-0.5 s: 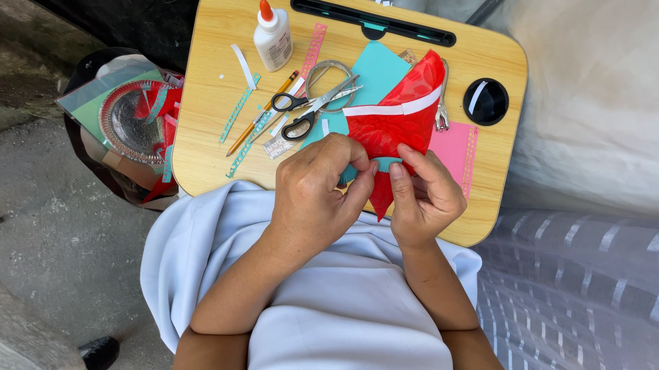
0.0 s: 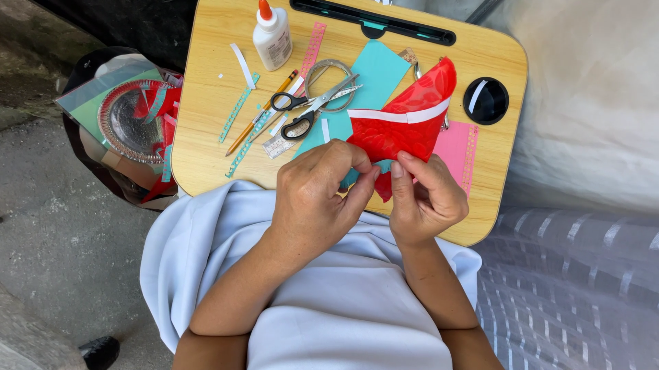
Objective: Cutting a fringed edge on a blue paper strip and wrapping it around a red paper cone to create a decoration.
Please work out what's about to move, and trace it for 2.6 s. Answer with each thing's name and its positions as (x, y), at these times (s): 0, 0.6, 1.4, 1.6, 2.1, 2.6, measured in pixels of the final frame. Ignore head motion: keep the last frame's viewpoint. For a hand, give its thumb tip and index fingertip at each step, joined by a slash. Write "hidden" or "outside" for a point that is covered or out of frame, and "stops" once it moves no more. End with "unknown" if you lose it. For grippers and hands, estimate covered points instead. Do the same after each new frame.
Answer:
red paper cone with white stripe: (407, 121) (414, 123) (418, 134) (418, 135) (408, 136) (385, 121)
left hand: (371, 172)/(360, 174) (374, 186)/(358, 182) (362, 170)/(346, 171) (363, 170)/(345, 171) (377, 182)/(369, 170) (371, 168)/(359, 176)
right hand: (397, 164)/(400, 159) (401, 161)/(405, 158) (411, 173)/(416, 167) (412, 174)/(416, 168) (406, 175)/(411, 168) (390, 176)/(416, 133)

